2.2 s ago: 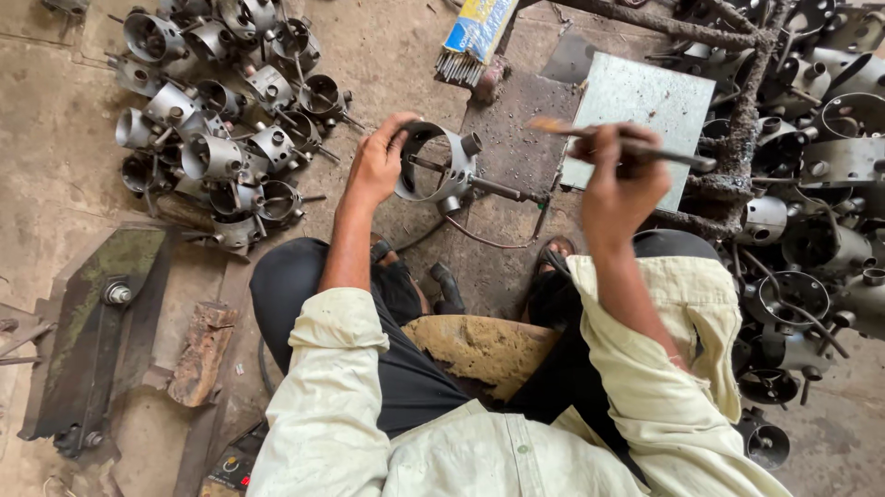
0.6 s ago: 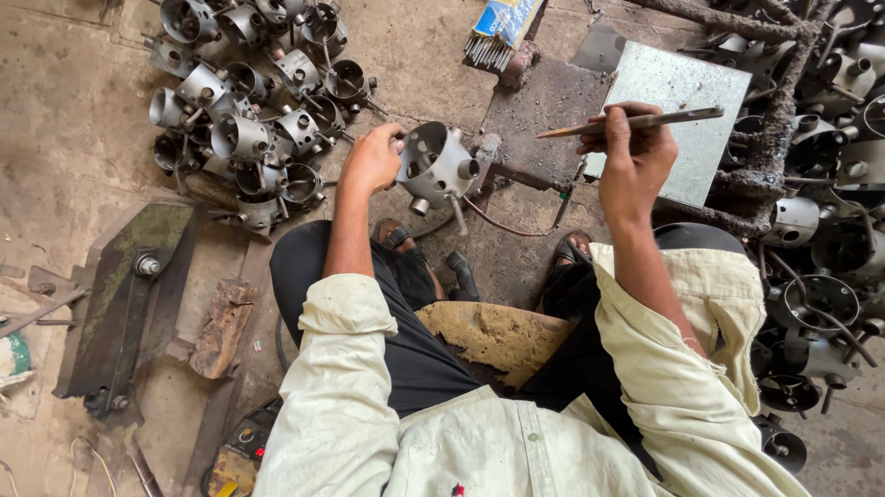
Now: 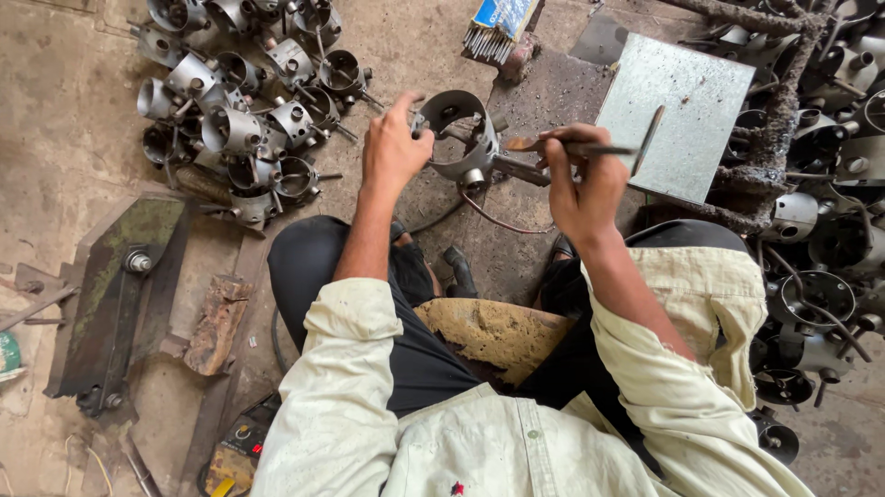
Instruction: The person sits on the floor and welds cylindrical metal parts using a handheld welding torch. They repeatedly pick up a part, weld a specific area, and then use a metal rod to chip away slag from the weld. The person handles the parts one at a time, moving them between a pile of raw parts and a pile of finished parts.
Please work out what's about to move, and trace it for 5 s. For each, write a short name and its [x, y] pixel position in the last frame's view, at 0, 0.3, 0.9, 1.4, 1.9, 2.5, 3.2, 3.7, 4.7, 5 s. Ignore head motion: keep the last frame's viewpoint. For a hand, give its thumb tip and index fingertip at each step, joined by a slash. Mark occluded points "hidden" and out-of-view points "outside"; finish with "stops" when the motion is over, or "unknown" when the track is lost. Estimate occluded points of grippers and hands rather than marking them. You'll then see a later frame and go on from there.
rusty flat metal chipping tool: [570, 146] [548, 151] [551, 165] [547, 161] [538, 161] [574, 109] [547, 129] stops
welding electrode holder with cable: hidden hidden hidden hidden hidden hidden hidden hidden [805, 315] [795, 243]
left hand: [421, 129]/[420, 100] [425, 125]/[422, 89] [426, 123]/[421, 89] [425, 125]/[419, 95] [424, 126]/[418, 95] [452, 140]/[421, 89] [450, 171]/[419, 92] [451, 180]/[418, 93] stops
right hand: [557, 139]/[563, 132] [540, 143]/[544, 134] [520, 153]/[519, 144] [528, 149]/[523, 140] [522, 151]/[518, 140] [554, 144]/[570, 122] [553, 146]/[560, 117] [746, 225]/[762, 230] [830, 317]/[808, 300] [822, 236]/[814, 214]

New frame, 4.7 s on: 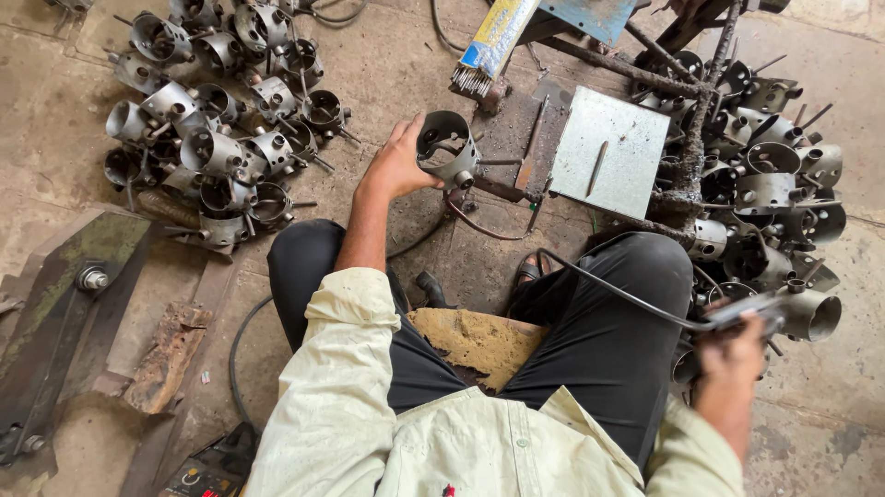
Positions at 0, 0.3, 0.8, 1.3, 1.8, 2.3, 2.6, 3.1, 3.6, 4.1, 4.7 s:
welding electrode holder with cable: [740, 312] [729, 237] [538, 204] [524, 202] [521, 200] [525, 200] [526, 201] [523, 200] [520, 202] [515, 203] [635, 205]
left hand: [438, 190]/[418, 111] [439, 192]/[413, 110] [441, 190]/[418, 112] [439, 191]/[415, 112] [441, 188]/[419, 113] [440, 190]/[416, 111] [442, 191]/[415, 111] [442, 189]/[416, 111] [438, 188]/[415, 111] [440, 187]/[423, 114] [460, 187]/[419, 113]
right hand: [759, 311]/[740, 299] [748, 230]/[740, 213] [505, 224]/[545, 194] [497, 224]/[529, 185] [496, 226]/[526, 185] [498, 223]/[527, 185] [498, 223]/[527, 185] [495, 225]/[523, 188] [490, 228]/[520, 191] [487, 231]/[515, 194] [676, 198]/[632, 185]

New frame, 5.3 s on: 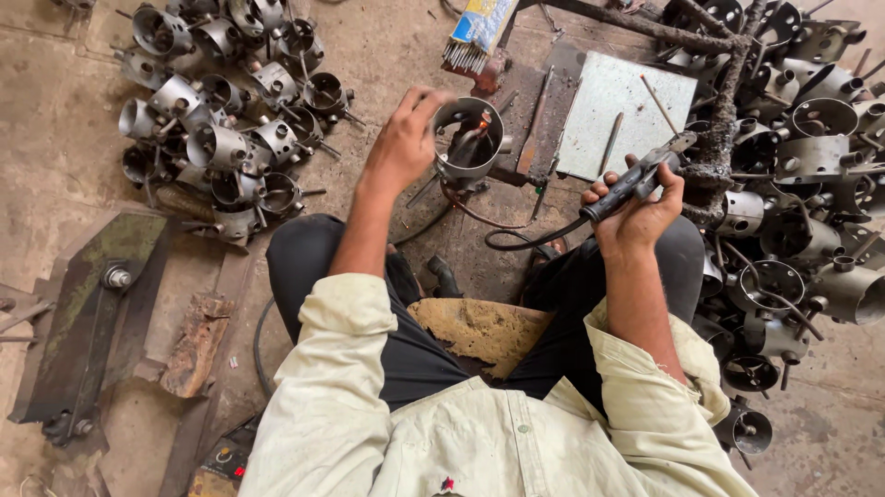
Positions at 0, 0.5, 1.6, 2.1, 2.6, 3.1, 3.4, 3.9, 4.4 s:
perforated steel cylinder with rods: [467, 138] [469, 134] [433, 122] stops
welding electrode holder with cable: [636, 177] [632, 169] [513, 170] [507, 172] [503, 171] [501, 171] [500, 173] [500, 174] [518, 166]
left hand: [427, 132]/[447, 109] [441, 155]/[442, 145] [416, 136]/[424, 123] stops
right hand: [667, 168]/[629, 156] [644, 170]/[626, 153] [489, 219]/[526, 159] [485, 217]/[518, 157] [482, 217]/[515, 157] [482, 217]/[512, 161] [481, 218]/[512, 161] [482, 218]/[513, 161] [494, 210]/[533, 160]

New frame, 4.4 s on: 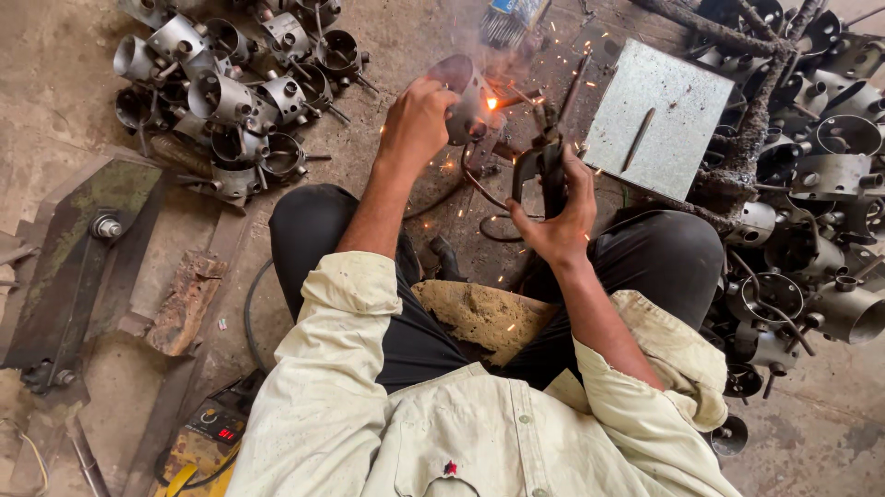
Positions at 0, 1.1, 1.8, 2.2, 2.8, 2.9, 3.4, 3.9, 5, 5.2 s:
perforated steel cylinder with rods: [460, 97] outside hidden hidden hidden [228, 17] stops
perforated steel cylinder with rods: hidden hidden hidden hidden [769, 295] [791, 265] [501, 136] [482, 114] [470, 99] [469, 97]
rusty flat metal chipping tool: [571, 94] [571, 94] [571, 94] [571, 94] [571, 94] [571, 94] [561, 97] [552, 100] [544, 141] [560, 139]
welding electrode holder with cable: [550, 156] [783, 302] [657, 345] [651, 333] [651, 333] [651, 333] hidden hidden hidden hidden
left hand: [443, 107]/[454, 101] [292, 26]/outside [391, 70]/[386, 33] [425, 118]/[427, 80] [466, 135]/[472, 88] [471, 144]/[477, 86] [487, 191]/[486, 83] [477, 161]/[462, 56] [474, 146]/[434, 49] [473, 147]/[433, 51]
right hand: [517, 199]/[569, 152] [810, 319]/[770, 283] [675, 341]/[668, 335] [702, 321]/[707, 318] [747, 307]/[824, 297] [748, 289]/[843, 262] [506, 108]/[518, 80] [547, 96]/[571, 77] [541, 142]/[549, 129] [543, 135]/[552, 125]

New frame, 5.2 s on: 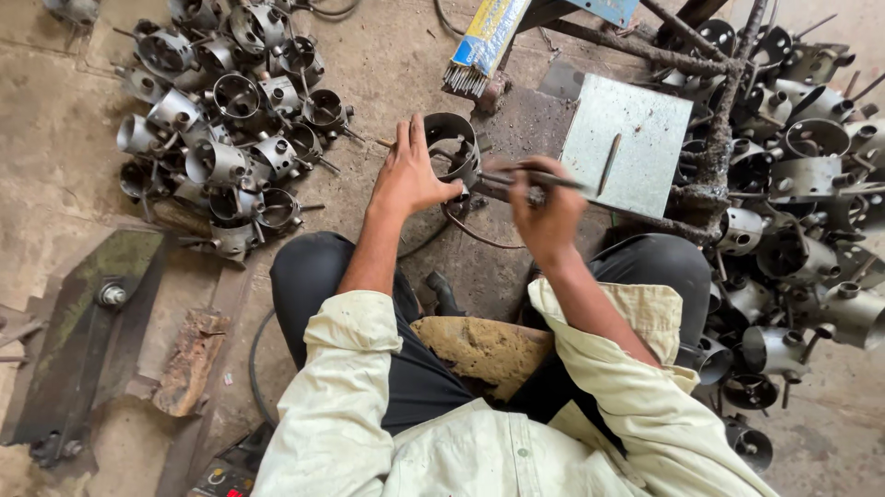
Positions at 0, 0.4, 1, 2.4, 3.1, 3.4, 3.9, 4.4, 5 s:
perforated steel cylinder with rods: [448, 150] [450, 163] [443, 163] [435, 171] [434, 166] [436, 171] [456, 174] stops
rusty flat metal chipping tool: [532, 177] [545, 172] [553, 165] [585, 165] [522, 180] [586, 159] [606, 150] [572, 185] [532, 184]
left hand: [458, 194]/[411, 116] [458, 196]/[411, 118] [454, 201]/[406, 128] [457, 195]/[400, 130] [450, 191]/[409, 120] [438, 201]/[437, 128] [483, 197]/[441, 126] [438, 192]/[444, 123] [442, 193]/[445, 126]
right hand: [517, 175]/[525, 165] [519, 168]/[521, 160] [536, 165]/[533, 159] [562, 154]/[554, 151] [504, 171]/[506, 168] [566, 144]/[564, 142] [597, 136]/[604, 131] [554, 162]/[570, 154] [514, 170]/[518, 160]

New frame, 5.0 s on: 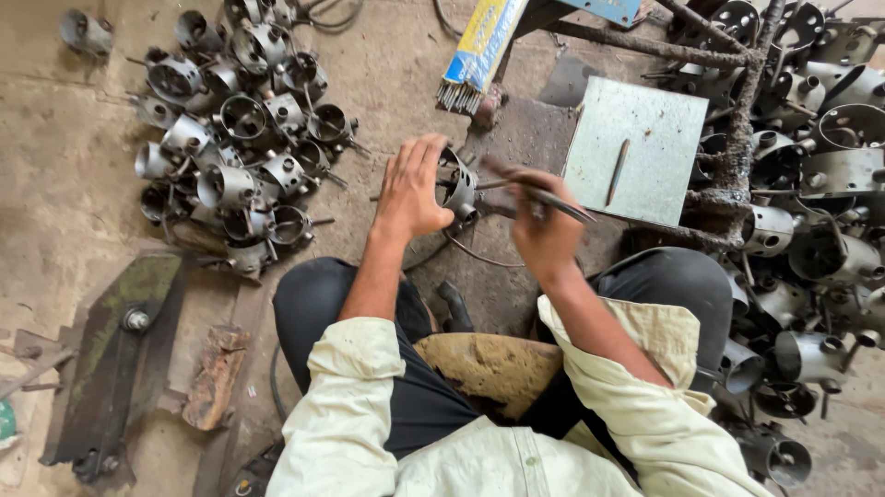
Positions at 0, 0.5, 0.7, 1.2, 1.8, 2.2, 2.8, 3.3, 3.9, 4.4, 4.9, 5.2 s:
perforated steel cylinder with rods: [451, 186] [451, 183] [454, 188] [454, 195] [462, 191] [458, 192] [453, 191] [455, 185] [452, 181] [454, 169] [457, 177] [451, 180]
rusty flat metal chipping tool: [539, 192] [539, 189] [543, 195] [549, 183] [622, 157] [585, 163] [529, 175] [617, 137] [569, 167] [629, 140] [601, 160] [601, 160]
left hand: [442, 210]/[441, 141] [441, 211]/[443, 142] [439, 212]/[443, 144] [443, 216]/[447, 150] [451, 216]/[460, 150] [444, 217]/[453, 153] [443, 221]/[450, 158] [448, 221]/[455, 163] [446, 216]/[452, 162] [447, 209]/[449, 159] [449, 209]/[450, 155] [447, 203]/[439, 141]
right hand: [513, 188]/[518, 178] [513, 191]/[514, 179] [511, 189]/[512, 178] [542, 183]/[536, 170] [619, 154]/[640, 136] [542, 172]/[538, 159] [518, 189]/[512, 171] [610, 137]/[619, 118] [537, 168]/[547, 155] [608, 144]/[644, 115] [605, 166]/[626, 140] [785, 278]/[790, 302]

